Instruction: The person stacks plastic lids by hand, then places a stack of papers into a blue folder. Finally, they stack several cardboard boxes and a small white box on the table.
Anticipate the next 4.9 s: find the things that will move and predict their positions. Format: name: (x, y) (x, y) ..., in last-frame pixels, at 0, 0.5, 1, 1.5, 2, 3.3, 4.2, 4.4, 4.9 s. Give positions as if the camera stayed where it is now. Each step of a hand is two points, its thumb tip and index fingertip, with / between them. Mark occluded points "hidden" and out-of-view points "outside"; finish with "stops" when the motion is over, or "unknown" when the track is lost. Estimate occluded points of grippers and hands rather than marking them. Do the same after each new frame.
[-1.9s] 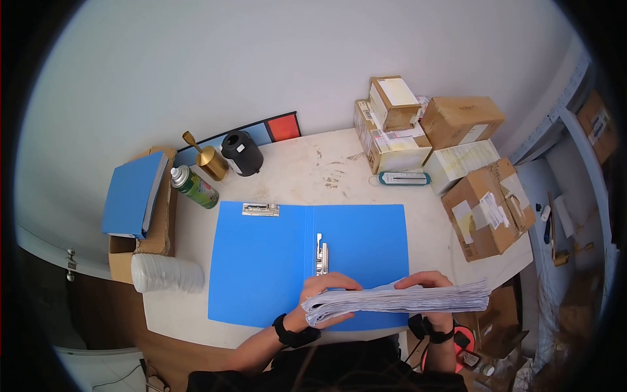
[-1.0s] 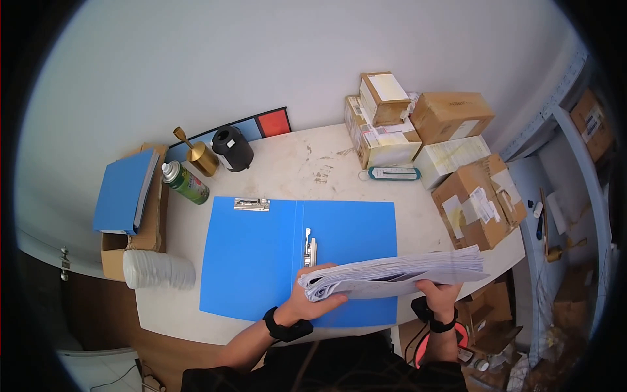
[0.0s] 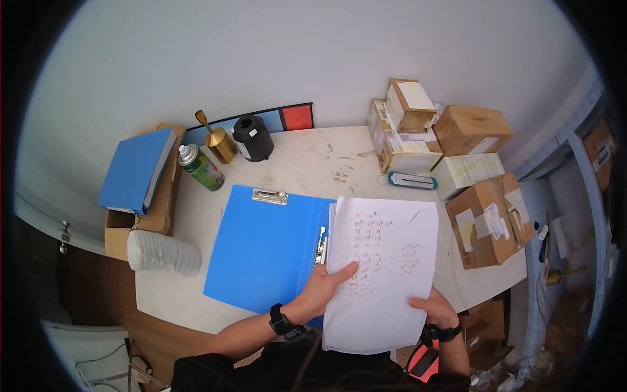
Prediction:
stack of white papers: (380, 272) (378, 270) (373, 265) (365, 262) (357, 262) (365, 263) stops
left hand: (357, 265)/(361, 263) (320, 272)/(312, 262) (328, 277)/(311, 257) (324, 276)/(311, 257) (318, 272)/(313, 259) (316, 274)/(314, 258) (323, 279)/(313, 257) (314, 257)/(311, 238) (317, 239)/(321, 233)
right hand: (408, 297)/(402, 280) (399, 292)/(395, 285) (393, 289)/(389, 282) (377, 288)/(377, 282) (375, 291)/(372, 283) (385, 286)/(383, 269) (400, 268)/(396, 265) stops

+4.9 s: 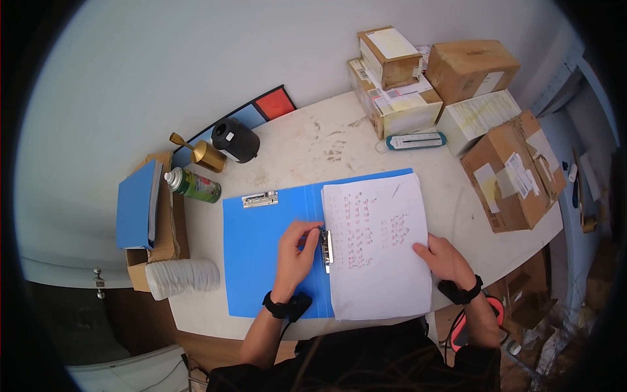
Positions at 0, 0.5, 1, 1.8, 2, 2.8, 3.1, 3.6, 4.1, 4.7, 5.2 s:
bright blue clip folder: (317, 247) (317, 247) (317, 247) (317, 247) (321, 250) (373, 245) (367, 244) (288, 213) (99, 198) (133, 198) (133, 204)
left hand: (317, 233)/(320, 225) (322, 268)/(321, 262) (316, 289)/(326, 266) (248, 281)/(241, 265) (229, 299)/(220, 287) (332, 297)/(331, 273) (330, 291)/(333, 275) (237, 301)/(239, 275) (98, 234)/(104, 224) (128, 217)/(132, 214) (139, 239)/(128, 223)
right hand: (416, 245)/(413, 239) (415, 244)/(413, 239) (414, 243)/(415, 241) (416, 247)/(424, 249) (423, 249)/(434, 251) (438, 260)/(438, 259) (409, 268)/(423, 271) (359, 299)/(352, 278) (393, 265)/(382, 270) (416, 269)/(409, 272) (575, 203)/(578, 193)

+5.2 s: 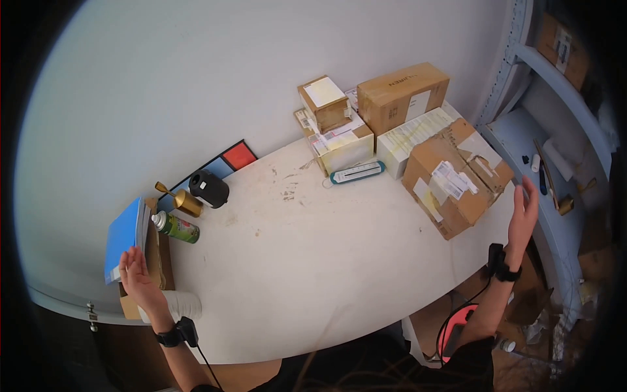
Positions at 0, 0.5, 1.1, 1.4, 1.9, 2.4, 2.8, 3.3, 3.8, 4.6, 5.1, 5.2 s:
large taped SF cardboard box: (457, 178) (429, 211) (282, 252) (272, 261) (259, 239) (275, 262) (265, 254) (262, 287) (248, 263) (239, 260) (240, 257) (242, 250)
left hand: (133, 263)/(124, 250) (309, 321)/(316, 292) (263, 302)/(228, 268) (258, 296)/(224, 259) (228, 291)/(180, 267) (200, 308)/(203, 282) (209, 304)/(218, 284) (193, 288)/(204, 274) (187, 285)/(197, 269) (205, 280)/(191, 262) (204, 275)/(190, 259) (200, 271)/(186, 255)
right hand: (520, 187)/(525, 176) (481, 215)/(481, 209) (320, 271)/(319, 237) (301, 278)/(300, 245) (303, 282)/(302, 251) (319, 294)/(311, 268) (305, 285)/(298, 266) (295, 312)/(288, 307) (286, 284)/(278, 247) (358, 182)/(354, 170) (343, 155)/(339, 142) (325, 156)/(317, 143)

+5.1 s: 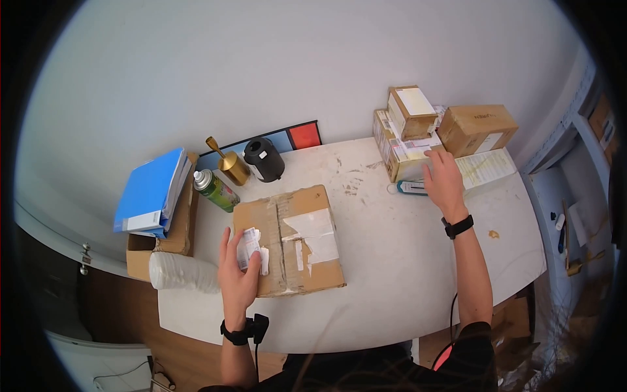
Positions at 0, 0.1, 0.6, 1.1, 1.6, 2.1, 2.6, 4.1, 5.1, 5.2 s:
large taped SF cardboard box: (288, 241) (294, 234) (330, 198) (335, 190) (367, 160) (391, 137) (404, 136) (437, 148) stops
medium cardboard box covered in labels: (407, 153) (407, 153) (417, 151) (432, 185) (449, 215) (456, 224) (456, 222) (381, 231) (360, 242) (349, 239)
small cardboard box with white label: (411, 112) (411, 112) (411, 112) (436, 152) (458, 182) (466, 191) (463, 193) (281, 255) (262, 246) (262, 246)
teal and white spring scale: (414, 188) (414, 188) (414, 188) (458, 224) (468, 258) (474, 263) (473, 265) (453, 273) stops
left hand: (254, 255)/(241, 232) (252, 249)/(238, 227) (327, 242)/(316, 204) (331, 226)/(320, 190) (368, 183)/(357, 157) (397, 153)/(382, 135) (407, 150)/(392, 131) (282, 284)/(275, 255) (312, 272)/(299, 245) (319, 267)/(302, 237)
right hand: (426, 168)/(426, 155) (409, 165)/(407, 149) (398, 177)/(394, 160) (419, 223)/(413, 206) (426, 254)/(428, 241) (431, 265)/(433, 250) (432, 273)/(430, 254) (395, 283)/(415, 247) (386, 273)/(397, 237) (397, 262)/(411, 223)

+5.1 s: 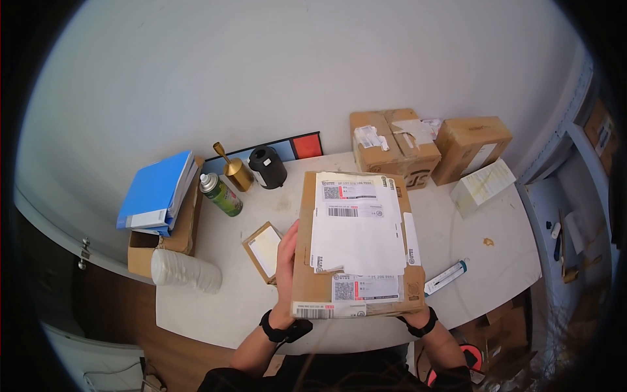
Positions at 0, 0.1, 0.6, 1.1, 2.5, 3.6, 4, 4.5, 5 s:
medium cardboard box covered in labels: (358, 245) (347, 241) (387, 134) (387, 120) (401, 115) (393, 121) (390, 122) (369, 265) (396, 277)
flat brown cardboard box: (471, 148) (471, 148) (471, 148) (471, 148) (473, 147) (508, 138) (488, 124) (492, 119) (475, 115)
left hand: (311, 273)/(300, 247) (318, 267)/(303, 238) (360, 167)/(331, 125) (368, 162)/(351, 134) (382, 165)/(396, 119) (370, 116)/(355, 126) (365, 120)/(371, 125) (327, 254)/(339, 248) (363, 184)/(347, 173)
right hand: (382, 273)/(393, 241) (392, 262)/(405, 225) (420, 175)/(432, 141) (415, 153)/(422, 133) (472, 146)/(459, 114) (557, 152)/(556, 145) (522, 140)/(541, 135) (511, 167)/(558, 140) (494, 156)/(540, 125)

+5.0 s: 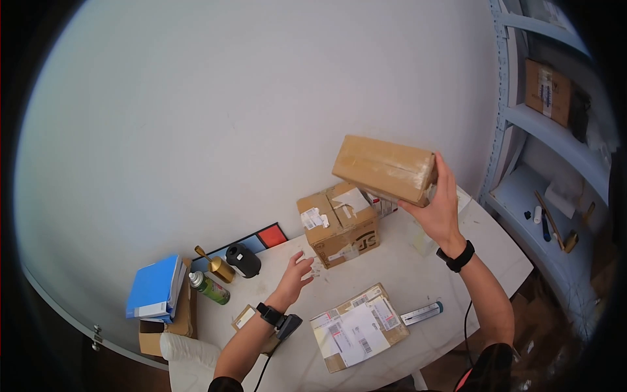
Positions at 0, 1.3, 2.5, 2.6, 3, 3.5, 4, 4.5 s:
large taped SF cardboard box: (339, 223) (315, 230) (242, 243) (246, 242) (274, 229) (282, 233) (320, 227) (326, 225)
flat brown cardboard box: (385, 171) (391, 196) (347, 245) (346, 245) (346, 244) (353, 253) (338, 281) (337, 280)
left hand: (312, 260)/(303, 253) (281, 244)/(296, 246) (188, 297)/(219, 281) (191, 297)/(221, 280) (220, 273)/(247, 263) (223, 272)/(252, 263) (271, 245)/(283, 246) (313, 286)/(296, 264)
right hand: (405, 202)/(438, 152) (399, 229)/(441, 190) (375, 264)/(368, 240) (374, 261)/(369, 233) (366, 258)/(368, 232) (376, 246)/(387, 243) (372, 257)/(377, 238) (369, 270)/(373, 242)

